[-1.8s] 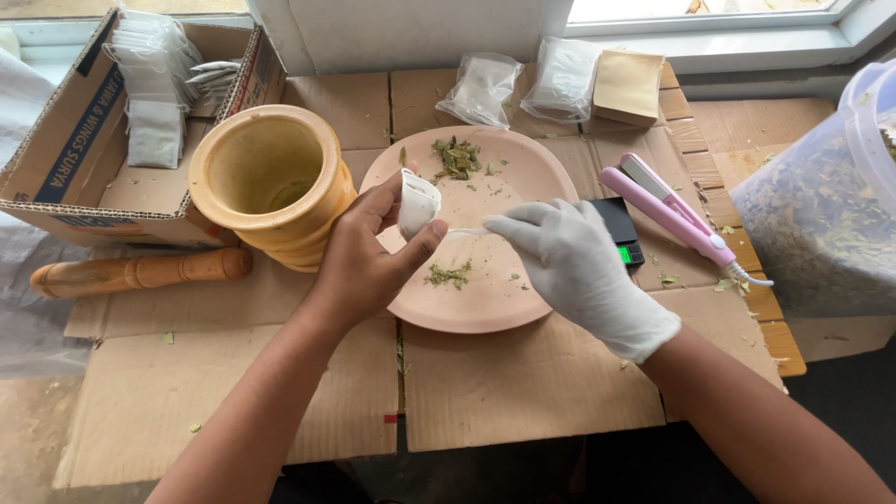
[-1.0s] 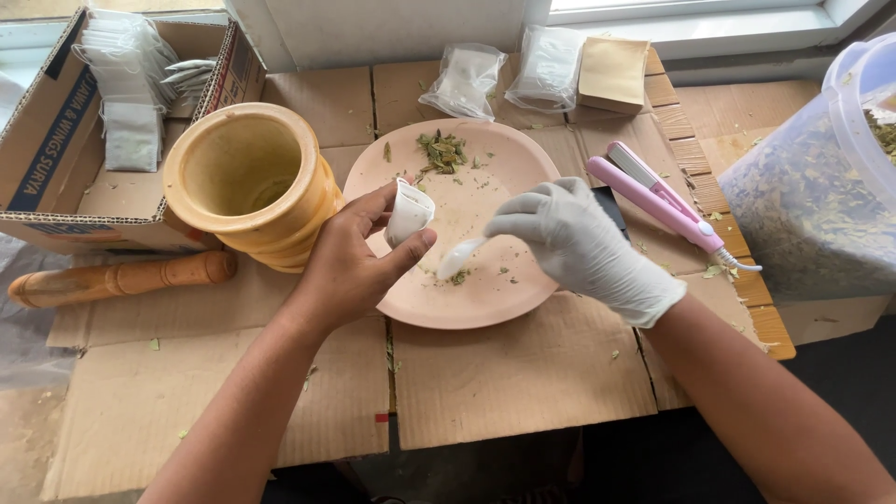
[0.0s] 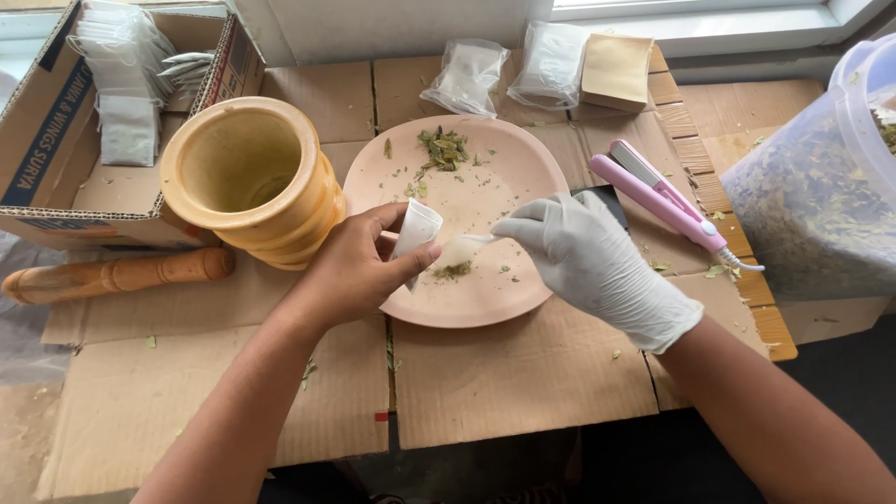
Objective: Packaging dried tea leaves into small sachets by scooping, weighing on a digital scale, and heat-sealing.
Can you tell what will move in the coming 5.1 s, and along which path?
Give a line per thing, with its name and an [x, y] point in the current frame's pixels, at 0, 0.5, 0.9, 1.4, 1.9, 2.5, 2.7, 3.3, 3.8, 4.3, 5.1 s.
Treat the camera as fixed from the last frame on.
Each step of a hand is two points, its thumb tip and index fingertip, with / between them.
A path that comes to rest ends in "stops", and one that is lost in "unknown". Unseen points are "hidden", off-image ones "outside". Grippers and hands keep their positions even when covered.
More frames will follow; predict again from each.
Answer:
white tea sachet: [416, 238] [431, 248] [439, 253] [429, 251] [431, 253] [424, 227] [432, 232] [449, 245] [451, 234] [465, 233] [433, 190]
white plastic spoon: [469, 245] [506, 243] [491, 276] [468, 281] [470, 282] [519, 208] [506, 211] [487, 209] [515, 182] [513, 249] [513, 249]
left hand: [441, 256]/[429, 213] [451, 262]/[446, 231] [457, 262]/[455, 259] [446, 259]/[454, 255] [447, 261]/[449, 235] [444, 248]/[429, 198] [451, 253]/[426, 192] [447, 235]/[443, 185] [437, 225]/[428, 182] [455, 226]/[441, 199] [410, 192]/[411, 191]
right hand: [519, 238]/[499, 235] [559, 258]/[537, 239] [554, 293]/[535, 298] [529, 296]/[510, 301] [513, 295]/[490, 276] [590, 213]/[559, 206] [580, 227]/[546, 215] [559, 228]/[525, 207] [582, 200]/[553, 196] [470, 249]/[464, 218] [515, 206]/[505, 187]

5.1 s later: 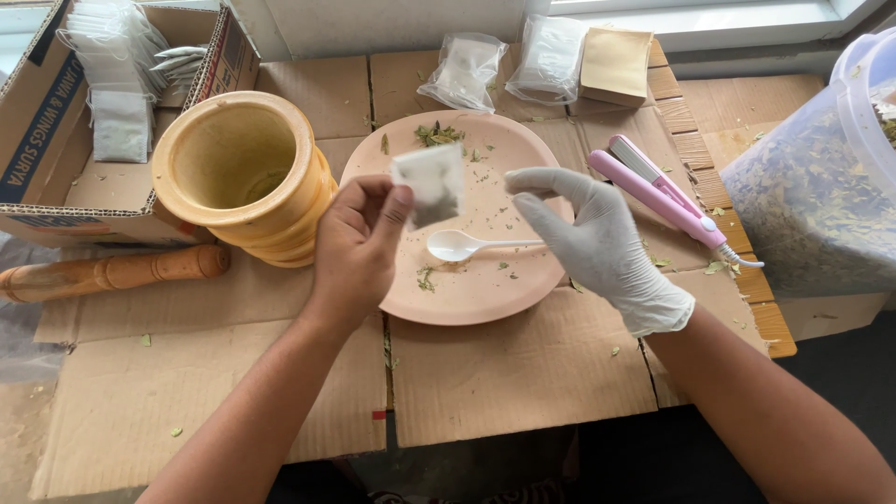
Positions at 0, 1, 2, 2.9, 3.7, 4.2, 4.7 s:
white tea sachet: [430, 185] [399, 167] [400, 173] [407, 180] stops
white plastic spoon: [473, 245] [477, 210] [428, 221] [445, 206] [455, 250] [419, 226] [453, 225]
left hand: [406, 187]/[407, 186] [378, 184]/[367, 167] [385, 183]/[371, 157] [385, 182]/[376, 161] [391, 188]/[379, 168] [393, 189]/[386, 175] [393, 188]/[388, 178]
right hand: [512, 201]/[502, 182] [530, 209]/[514, 193] [500, 218]/[460, 212] [484, 208]/[452, 207] [511, 250]/[488, 245] [465, 222]/[438, 221] [503, 215]/[482, 218]

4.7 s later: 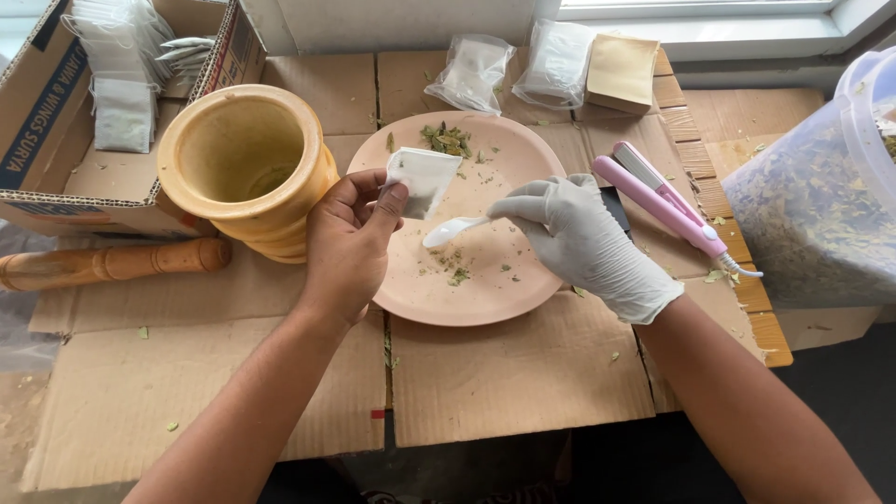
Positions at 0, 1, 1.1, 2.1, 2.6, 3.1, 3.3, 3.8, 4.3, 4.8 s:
white tea sachet: [421, 182] [422, 184] [420, 183] [412, 179] [406, 179] [406, 180] [412, 186] [419, 185] [437, 176] [424, 158]
white plastic spoon: [459, 227] [532, 224] [561, 223] [506, 263] [484, 261] [478, 243] [467, 234] [481, 253] [499, 257] [505, 271]
left hand: [401, 187]/[396, 177] [402, 188]/[397, 179] [398, 187]/[397, 186] [393, 183]/[389, 179] [385, 183]/[383, 174] [384, 186]/[378, 172] [390, 190]/[381, 171] [399, 206]/[413, 196] [452, 299]/[437, 190] [445, 273]/[426, 174]
right hand: [510, 218]/[489, 221] [597, 230]/[564, 228] [616, 230]/[586, 222] [568, 250]/[546, 249] [539, 241]/[518, 243] [531, 217]/[510, 218] [523, 224]/[499, 224] [539, 255]/[512, 248] [557, 275]/[533, 260] [568, 267]/[544, 260]

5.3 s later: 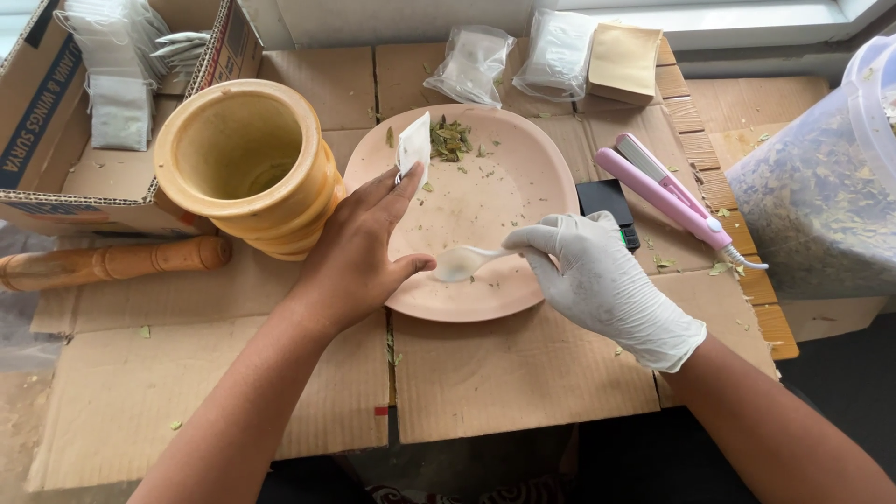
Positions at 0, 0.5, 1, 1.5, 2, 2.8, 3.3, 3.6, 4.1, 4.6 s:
white tea sachet: [414, 147] [408, 145] [413, 151] [437, 149] [443, 150] [438, 149] [441, 150] [429, 164] [459, 221] [464, 229]
white plastic spoon: [475, 259] [490, 259] [471, 247] [513, 248] [504, 257] [489, 274] [489, 272] [497, 250] [535, 180] [523, 186]
left hand: [434, 268]/[419, 167] [435, 266]/[414, 161] [438, 271]/[417, 169] [457, 272]/[438, 172] [464, 274]/[444, 171] [464, 267]/[444, 168] [468, 274]/[445, 169] [439, 221]/[434, 175] [464, 237]/[435, 178] [460, 233]/[463, 243]
right hand: [526, 253]/[506, 252] [545, 242]/[525, 243] [524, 224]/[503, 230] [575, 272]/[541, 248] [556, 300]/[527, 261] [541, 285]/[516, 277] [541, 281]/[512, 273] [561, 261]/[533, 250] [602, 191]/[579, 186] [591, 184]/[562, 184]

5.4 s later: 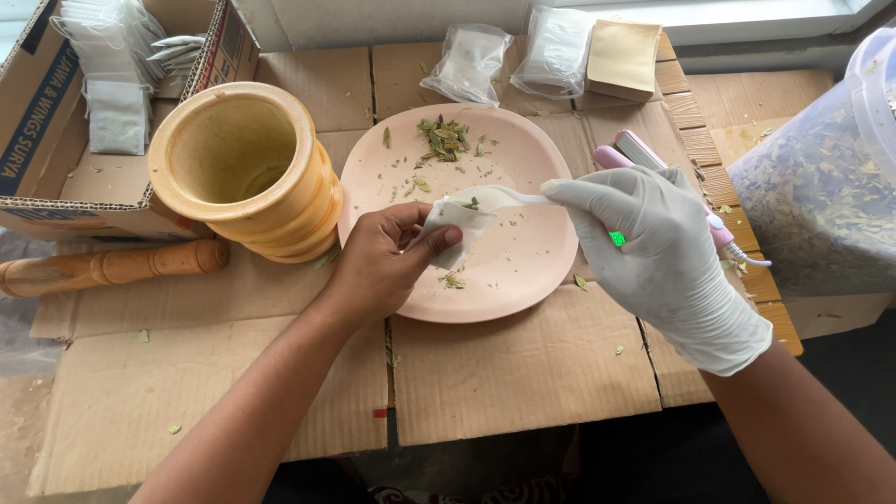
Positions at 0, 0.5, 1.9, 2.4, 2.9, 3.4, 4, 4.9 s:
white tea sachet: [456, 228] [455, 225] [612, 172] [618, 178] stops
white plastic spoon: [507, 197] [501, 191] [458, 228] stops
pink mini flat iron sealer: [637, 158] [637, 158] [637, 158] [675, 185] [669, 168] [686, 149] [715, 158] [715, 158]
left hand: [458, 231]/[465, 224] [448, 220]/[469, 206] [589, 182]/[595, 164] [588, 205]/[585, 201] [587, 240]/[593, 204] [576, 237]/[581, 204] [584, 230]/[594, 203] [584, 238]/[593, 215]
right hand: [573, 199]/[548, 188] [574, 197]/[557, 183] [618, 177]/[620, 179] [660, 171]/[674, 162] [633, 188]/[642, 172] [629, 166]/[633, 147] [624, 166]/[622, 153] [625, 171]/[621, 156]

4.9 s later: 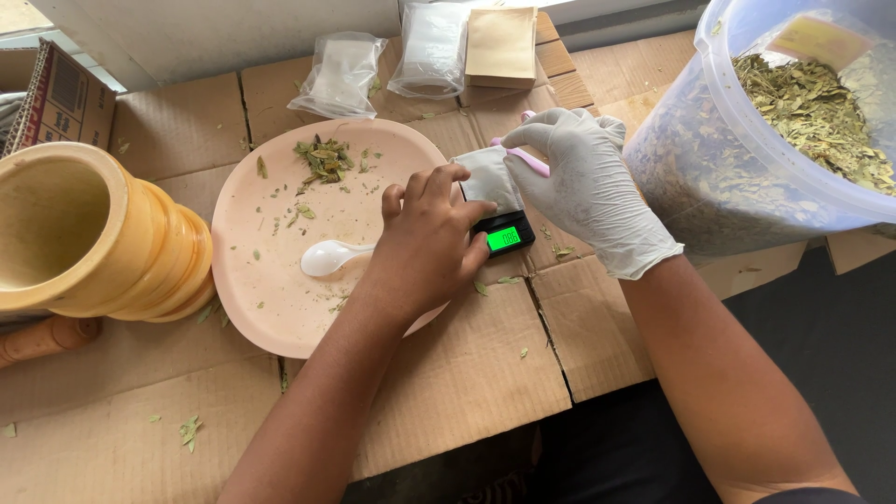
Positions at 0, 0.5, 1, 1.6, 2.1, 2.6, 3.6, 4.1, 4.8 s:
white tea sachet: [490, 181] [490, 181] [490, 181] [490, 181] [490, 181] [491, 181] [451, 147] [451, 160] [455, 168]
pink mini flat iron sealer: [533, 160] [533, 160] [533, 160] [533, 160] [533, 160] [533, 160] [545, 159] [514, 142] [499, 153]
left hand: [480, 241]/[487, 215] [480, 244]/[487, 210] [486, 237]/[497, 196] [486, 235]/[494, 196] [486, 235]/[494, 196] [483, 233]/[493, 195] [435, 146]/[436, 144] [424, 150]/[435, 143] [433, 154]/[450, 144]
right hand: [512, 165]/[503, 151] [510, 166]/[503, 153] [510, 167]/[502, 151] [508, 167]/[501, 153] [509, 166]/[502, 152] [503, 184]/[499, 159] [533, 190]/[558, 141] [506, 166]/[513, 101] [487, 174]/[494, 120]

